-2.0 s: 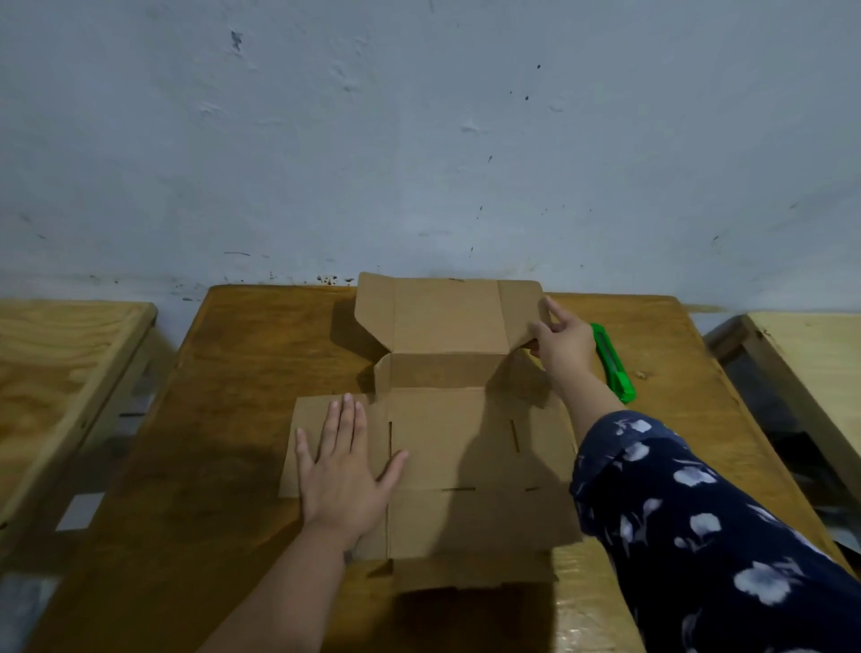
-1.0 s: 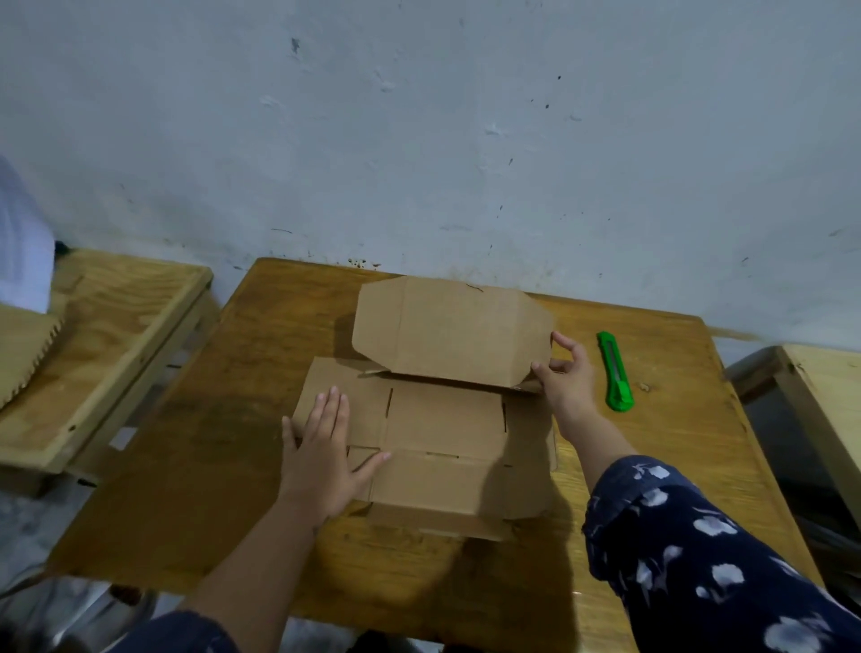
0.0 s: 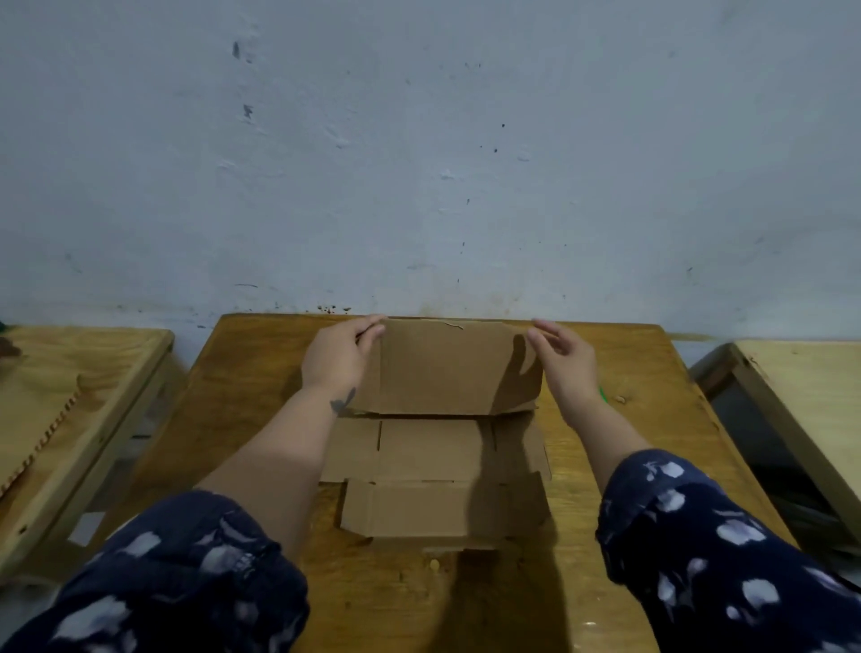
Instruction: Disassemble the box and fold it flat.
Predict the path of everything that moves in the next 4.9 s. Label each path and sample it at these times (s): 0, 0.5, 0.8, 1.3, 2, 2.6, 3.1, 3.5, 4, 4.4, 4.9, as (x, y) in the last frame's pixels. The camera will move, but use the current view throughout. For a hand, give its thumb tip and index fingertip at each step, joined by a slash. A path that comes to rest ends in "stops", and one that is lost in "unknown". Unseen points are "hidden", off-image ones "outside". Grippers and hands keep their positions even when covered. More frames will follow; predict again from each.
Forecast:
brown cardboard box: (437, 425) (427, 450) (421, 469) (429, 480) (423, 474) (425, 466) (401, 468) (406, 467) (409, 461) (399, 449) (410, 446)
left hand: (377, 320)/(381, 311) (374, 350)/(379, 377) (382, 416)/(389, 418) (387, 517)/(385, 489) (396, 479)/(382, 430) (414, 464)/(390, 420) (413, 464)/(390, 418) (410, 464)/(389, 419) (412, 452)/(392, 410) (320, 429)/(284, 393) (325, 428)/(307, 409)
right hand: (531, 331)/(531, 321) (528, 375)/(521, 380) (535, 442)/(527, 433) (529, 580)/(520, 515) (490, 513)/(500, 467) (531, 455)/(552, 434) (444, 452)/(467, 420) (440, 419)/(456, 386) (437, 413)/(449, 380) (438, 397)/(450, 366) (457, 387)/(466, 355)

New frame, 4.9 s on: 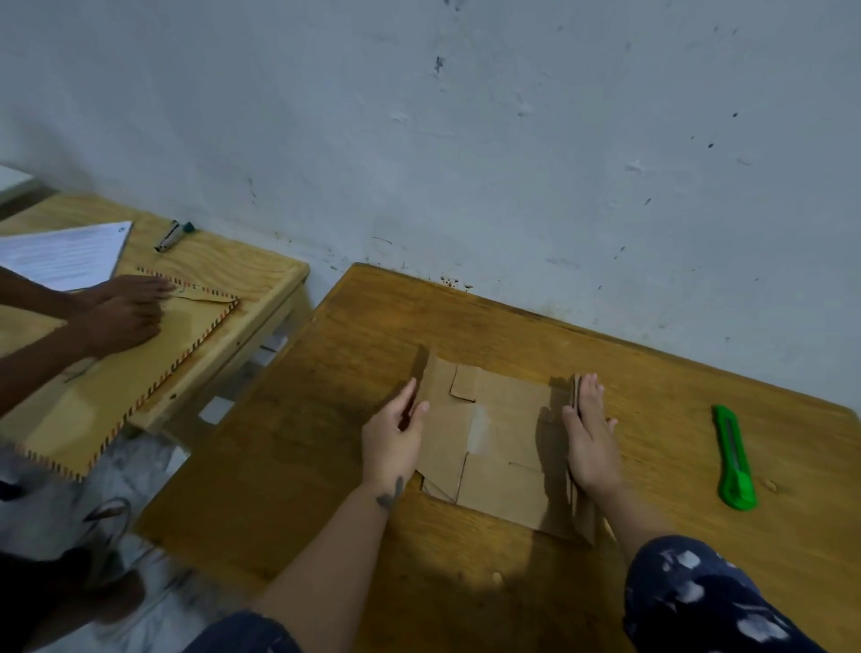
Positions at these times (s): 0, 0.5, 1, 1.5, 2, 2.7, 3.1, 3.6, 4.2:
brown cardboard box: (500, 447) (515, 446) (531, 451) (530, 447) (527, 451) stops
left hand: (424, 400)/(410, 375) (456, 392)/(461, 421) (517, 419)/(507, 374) (546, 450)/(514, 390) (527, 450)/(522, 404) (481, 403)/(489, 375) (518, 423)/(516, 382) (521, 426)/(518, 385) (519, 426)/(505, 383)
right hand: (568, 403)/(587, 371) (582, 401)/(595, 371) (577, 402)/(591, 371) (586, 403)/(599, 371) (554, 409)/(572, 379) (550, 412)/(568, 380) (553, 413)/(569, 382) (541, 412)/(564, 383) (575, 424)/(586, 398)

